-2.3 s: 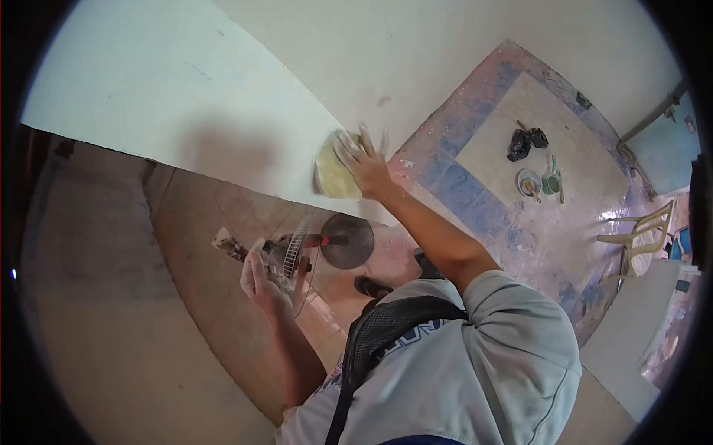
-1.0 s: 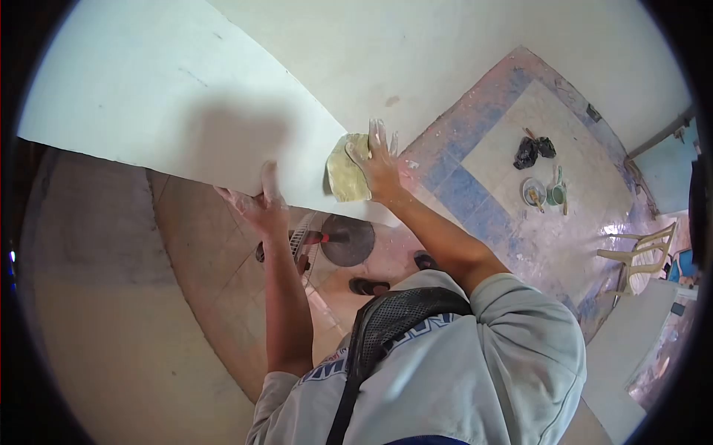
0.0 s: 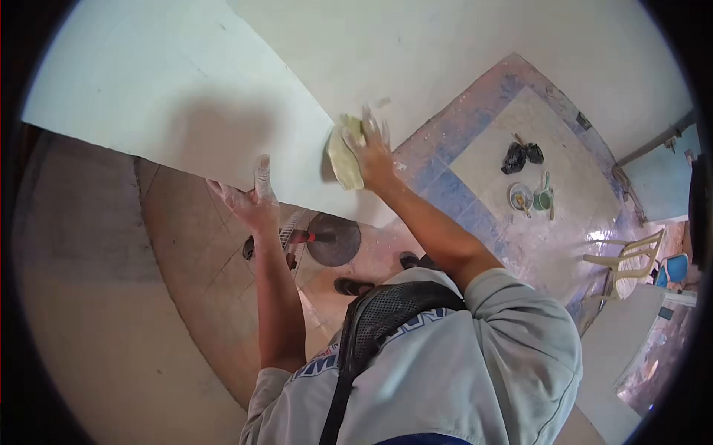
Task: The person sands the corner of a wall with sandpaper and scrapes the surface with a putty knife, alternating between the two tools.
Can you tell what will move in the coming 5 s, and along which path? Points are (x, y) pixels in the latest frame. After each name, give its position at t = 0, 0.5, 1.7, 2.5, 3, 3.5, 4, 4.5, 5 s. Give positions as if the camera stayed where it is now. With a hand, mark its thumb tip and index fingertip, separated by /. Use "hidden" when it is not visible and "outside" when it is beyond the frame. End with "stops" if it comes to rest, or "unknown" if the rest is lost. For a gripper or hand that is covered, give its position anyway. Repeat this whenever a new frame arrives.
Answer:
yellow sandpaper sheet: (346, 154) (336, 162) (335, 149) (258, 101) (304, 126) (315, 146) (249, 96) (223, 70) (237, 99)
right hand: (336, 158)/(332, 127) (333, 168)/(326, 140) (331, 156)/(324, 128) (284, 117)/(268, 75) (310, 127)/(295, 90) (311, 142)/(301, 111) (266, 115)/(245, 68) (256, 88)/(214, 50) (259, 109)/(250, 60)

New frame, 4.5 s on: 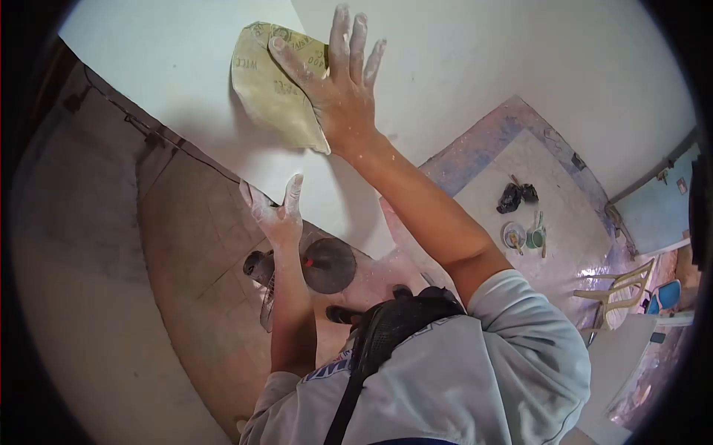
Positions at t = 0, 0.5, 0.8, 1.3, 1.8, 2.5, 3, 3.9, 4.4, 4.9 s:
yellow sandpaper sheet: (277, 85) (284, 114) (309, 128) (278, 118) (310, 165) (250, 91) (296, 163) (290, 154) (293, 129) (292, 131)
left hand: (299, 179)/(262, 162) (296, 181)/(259, 164) (297, 182)/(259, 164) (293, 184)/(261, 168) (295, 180)/(263, 165) (297, 183)/(262, 166) (291, 191)/(259, 167) (295, 188)/(262, 169) stops
right hand: (301, 108)/(277, 65) (302, 127)/(302, 81) (310, 145)/(328, 92) (299, 134)/(286, 94) (315, 166)/(309, 130) (281, 130)/(264, 68) (300, 171)/(301, 120) (299, 162)/(299, 110) (310, 144)/(294, 99) (311, 143)/(291, 100)

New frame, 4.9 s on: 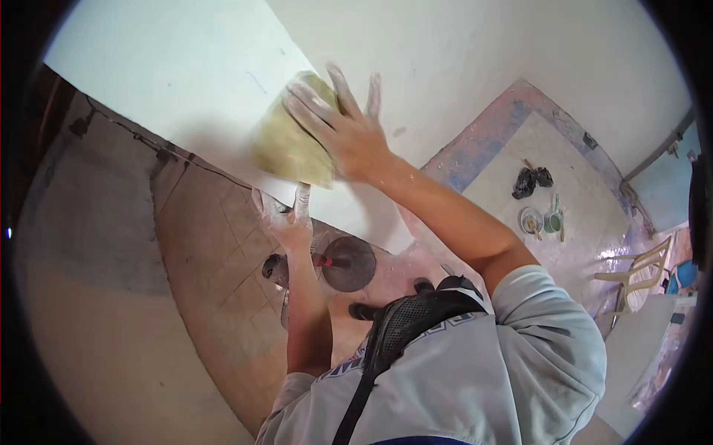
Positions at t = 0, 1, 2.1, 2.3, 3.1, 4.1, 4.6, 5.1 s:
yellow sandpaper sheet: (293, 133) (339, 165) (337, 137) (333, 139) (314, 99) (360, 204) (365, 176) (383, 201)
putty knife: (283, 207) (281, 206) hidden hidden hidden (281, 212) (256, 212) hidden
left hand: (305, 185)/(273, 172) (308, 185)/(274, 171) (310, 184)/(274, 168) (310, 184)/(273, 168) (309, 183)/(277, 171) (301, 189)/(285, 184) (237, 193)/(235, 175) (219, 154)/(187, 121)
right hand: (314, 143)/(288, 104) (335, 166)/(328, 126) (339, 155)/(329, 112) (341, 156)/(328, 113) (320, 130)/(316, 71) (357, 206)/(359, 179) (346, 190)/(359, 158) (364, 200)/(378, 185)

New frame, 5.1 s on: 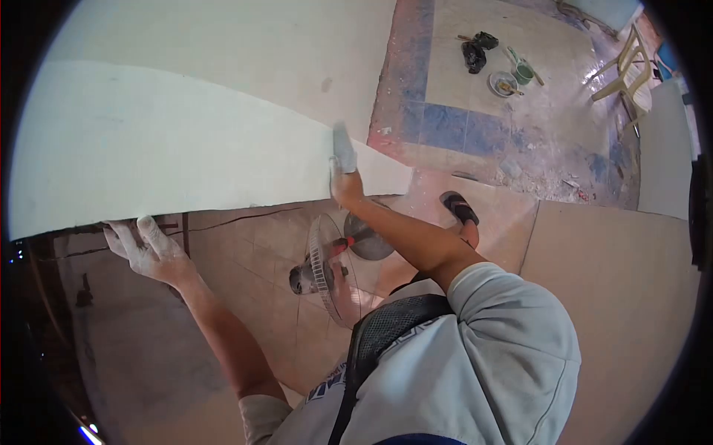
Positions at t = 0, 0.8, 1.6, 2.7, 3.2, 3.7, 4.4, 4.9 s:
yellow sandpaper sheet: (343, 148) (288, 133) (310, 192) (59, 158) hidden hidden (165, 125) (194, 141)
putty knife: hidden hidden (104, 233) (112, 238) stops
left hand: (140, 213)/(106, 210) (146, 213)/(106, 209) (133, 221)/(107, 205) (134, 233)/(122, 211) (130, 219)/(107, 215) (126, 219)/(106, 217) (131, 215)/(110, 212) (130, 219)/(112, 212)
right hand: (325, 160)/(328, 138) (288, 170)/(292, 137) (297, 214)/(288, 179) (92, 176)/(42, 144) unknown

